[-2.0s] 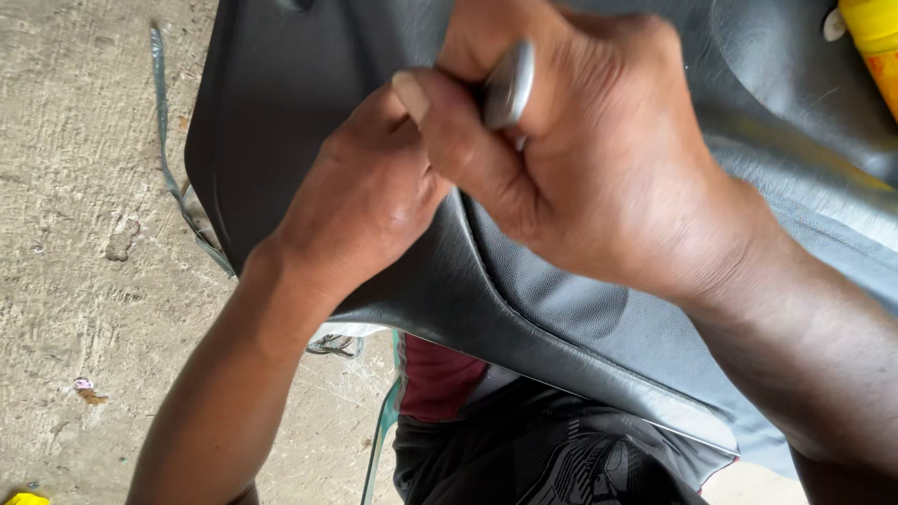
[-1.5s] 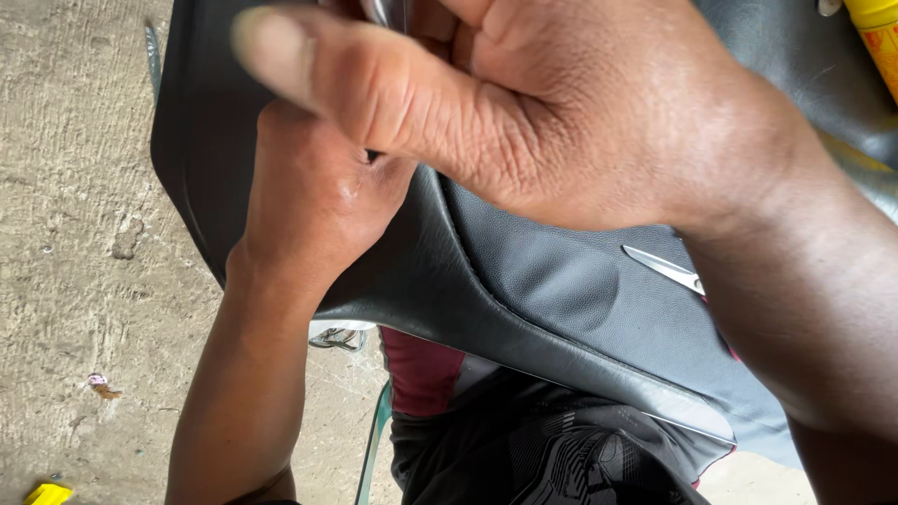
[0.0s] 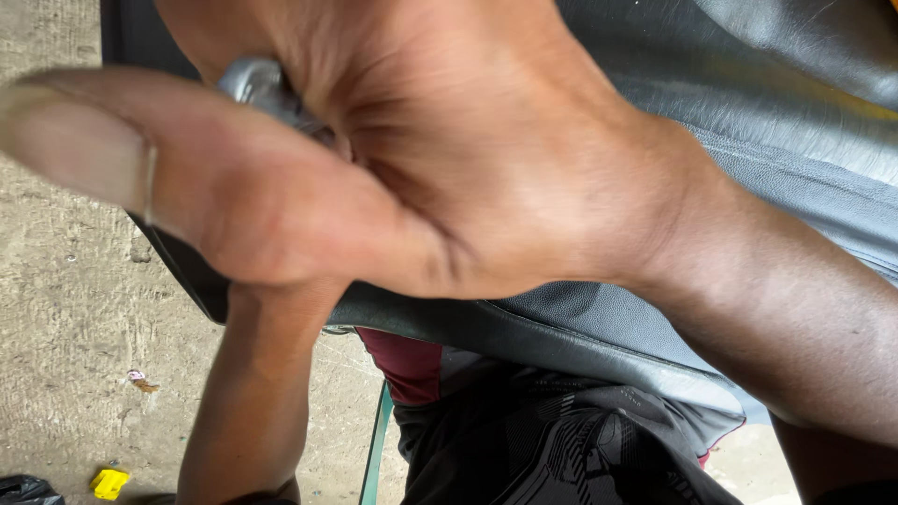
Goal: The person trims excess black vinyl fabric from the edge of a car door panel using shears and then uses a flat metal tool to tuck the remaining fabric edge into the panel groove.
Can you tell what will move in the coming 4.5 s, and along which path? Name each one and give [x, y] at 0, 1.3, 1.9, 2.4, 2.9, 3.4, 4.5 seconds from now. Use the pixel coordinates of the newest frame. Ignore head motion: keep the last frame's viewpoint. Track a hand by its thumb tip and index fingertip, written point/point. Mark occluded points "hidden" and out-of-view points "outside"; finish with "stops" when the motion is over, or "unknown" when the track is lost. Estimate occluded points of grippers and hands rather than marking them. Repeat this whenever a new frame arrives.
flat metal knife-like tucking tool: [267, 91] [323, 175] [289, 138] [352, 188] [254, 112] [262, 182] [255, 166]
left hand: [352, 144]/[325, 131] [354, 132]/[351, 119] [347, 113]/[341, 114] [353, 114]/[333, 97] [336, 109]/[326, 120] [345, 119]/[317, 118] [360, 103]/[348, 93]
right hand: [170, 216]/[283, 178] [243, 221]/[323, 209] [151, 248]/[288, 262] [263, 214]/[348, 225] [206, 195]/[305, 213] [156, 233]/[356, 211] [122, 217]/[323, 221]

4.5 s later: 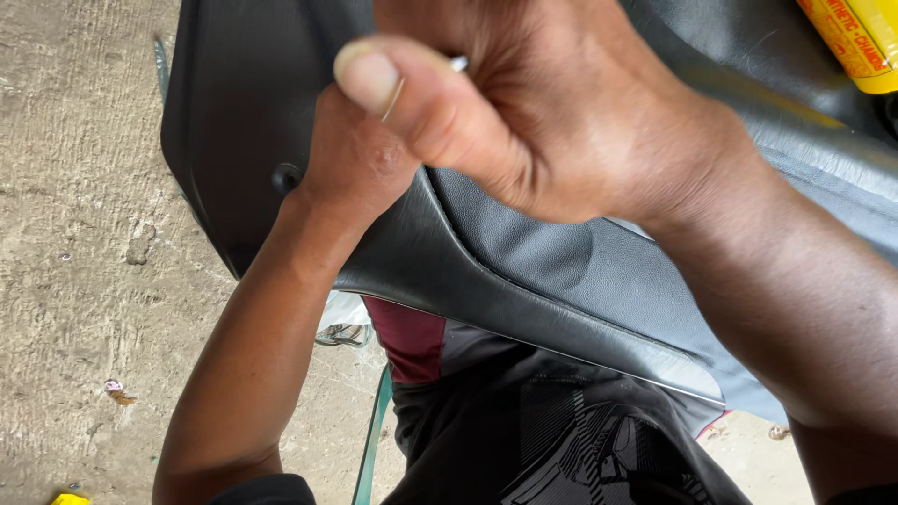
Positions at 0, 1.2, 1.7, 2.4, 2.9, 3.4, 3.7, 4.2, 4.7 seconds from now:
flat metal knife-like tucking tool: [457, 65] hidden hidden [460, 110] [442, 147] [426, 177] [483, 122] [541, 180] [559, 172]
left hand: [438, 95]/[432, 84] [451, 88]/[440, 74] [429, 89]/[424, 86] [411, 99]/[415, 74] [431, 77]/[420, 67] [416, 98]/[432, 56] [472, 131]/[487, 83] [237, 90]/[207, 50] [244, 68]/[253, 61]
right hand: [378, 72]/[468, 130] [462, 67]/[488, 118] [386, 90]/[463, 122] [379, 109]/[471, 146] [360, 45]/[461, 111] [399, 216]/[413, 178] [522, 212]/[477, 136] [605, 256]/[553, 189] [629, 245]/[567, 184]

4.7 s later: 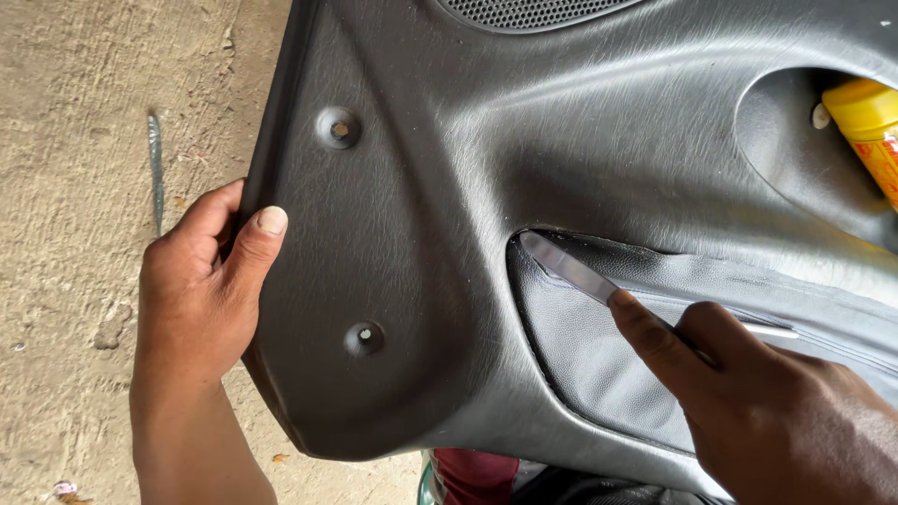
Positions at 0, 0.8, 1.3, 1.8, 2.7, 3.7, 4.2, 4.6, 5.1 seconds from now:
flat metal knife-like tucking tool: [610, 295] [640, 293] [605, 270] [677, 279] [668, 281] [676, 310] [691, 285] [661, 263] [661, 257]
left hand: [279, 210]/[275, 187] [289, 208]/[280, 184] [288, 207]/[277, 176] [294, 203]/[272, 164] [300, 205]/[260, 157] [590, 308]/[618, 248] [596, 292]/[620, 233] [580, 279]/[621, 227] [571, 279]/[613, 229]
right hand: [694, 375]/[624, 311] [711, 361]/[655, 304] [689, 346]/[622, 271] [717, 363]/[659, 286] [780, 394]/[684, 294] [765, 401]/[706, 324] [781, 387]/[710, 287] [735, 349]/[670, 263] [727, 327]/[675, 249]

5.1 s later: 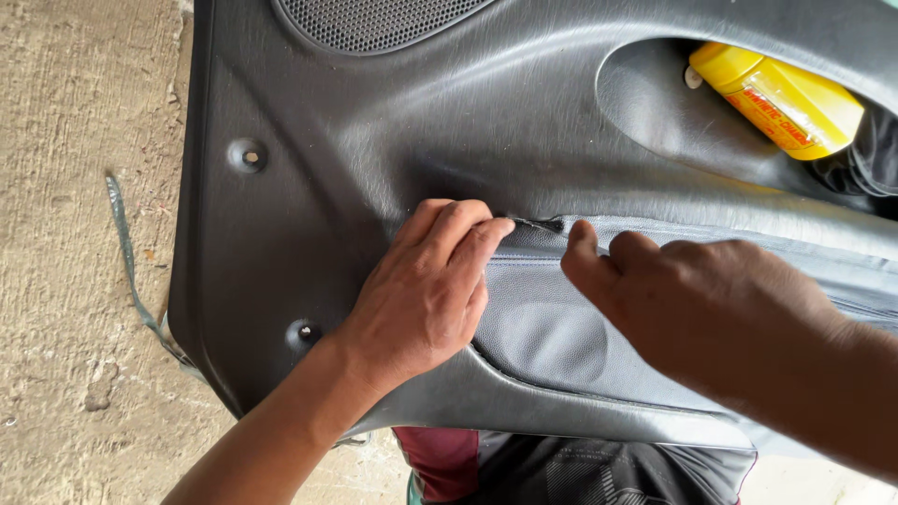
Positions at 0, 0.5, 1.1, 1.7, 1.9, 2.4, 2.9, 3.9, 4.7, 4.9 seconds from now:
flat metal knife-like tucking tool: [575, 238] [567, 234] [565, 225] [573, 230] [588, 230] [558, 236] [540, 224] [613, 269] [647, 267] [633, 256]
left hand: [484, 272]/[509, 220] [477, 275]/[504, 216] [470, 271]/[498, 211] [459, 262]/[483, 224] [440, 247]/[465, 221] [442, 248]/[475, 211] [436, 247]/[470, 213] [533, 282]/[555, 243] [527, 288]/[564, 248] [531, 288]/[573, 246]
right hand: [642, 298]/[586, 230] [637, 293]/[579, 229] [635, 287]/[568, 222] [632, 284]/[569, 224] [644, 300]/[577, 227] [612, 282]/[568, 240] [633, 282]/[578, 222] [646, 296]/[641, 264] [682, 304]/[669, 278] [671, 300]/[657, 266]

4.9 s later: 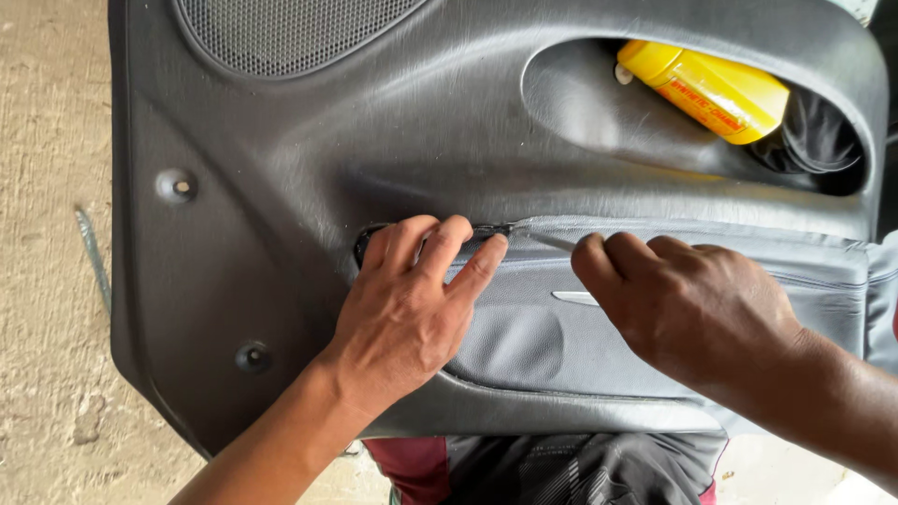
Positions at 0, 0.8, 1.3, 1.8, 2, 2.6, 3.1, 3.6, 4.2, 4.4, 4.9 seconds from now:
flat metal knife-like tucking tool: [570, 245] [565, 239] [580, 238] [588, 248] [574, 243] [575, 244] [571, 253] [594, 245] [594, 246] [555, 255] [574, 253]
left hand: [469, 287]/[502, 242] [480, 287]/[505, 233] [484, 288]/[514, 231] [490, 293]/[518, 236] [489, 294]/[521, 236] [498, 297]/[531, 235] [504, 294]/[527, 240] [505, 290]/[529, 239] [474, 289]/[500, 241] [464, 288]/[486, 238] [457, 280]/[479, 241]
right hand: [610, 287]/[592, 254] [624, 285]/[612, 252] [623, 299]/[617, 240] [626, 302]/[628, 255] [620, 290]/[620, 254] [633, 291]/[635, 255] [618, 288]/[617, 254] [623, 288]/[626, 259] [627, 301]/[627, 257] [596, 284]/[597, 270] [611, 279]/[613, 264]

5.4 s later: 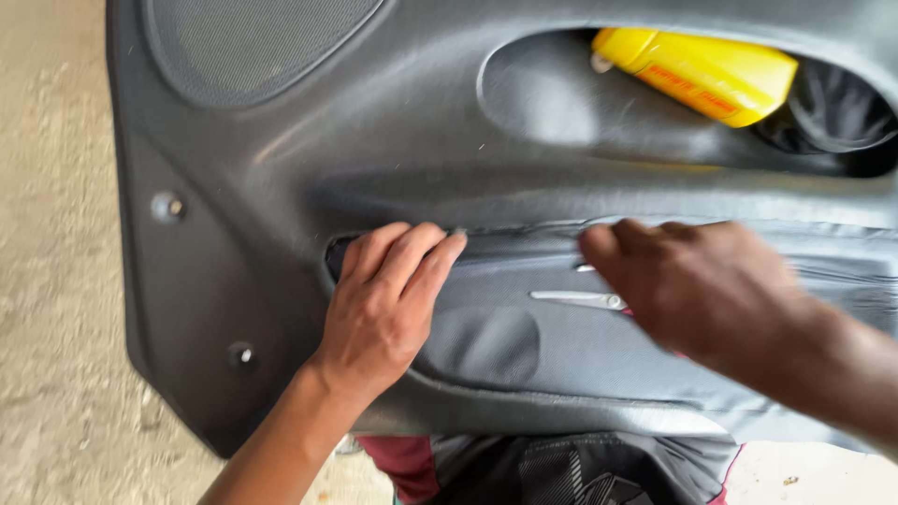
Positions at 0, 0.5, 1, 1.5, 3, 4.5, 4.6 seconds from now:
flat metal knife-like tucking tool: [575, 240] [545, 243] [485, 238] [666, 218] [634, 238] [676, 250] [668, 240]
left hand: [443, 267]/[462, 232] [433, 261]/[439, 232] [430, 255]/[423, 229] [443, 261]/[450, 232] [566, 266]/[592, 225] [578, 271]/[614, 222] [581, 272]/[616, 222]
right hand: [604, 279]/[608, 245] [597, 264]/[589, 248] [542, 267]/[524, 242] [689, 246]/[695, 231] [669, 280]/[671, 252] [699, 274]/[703, 254] [696, 273]/[704, 256]

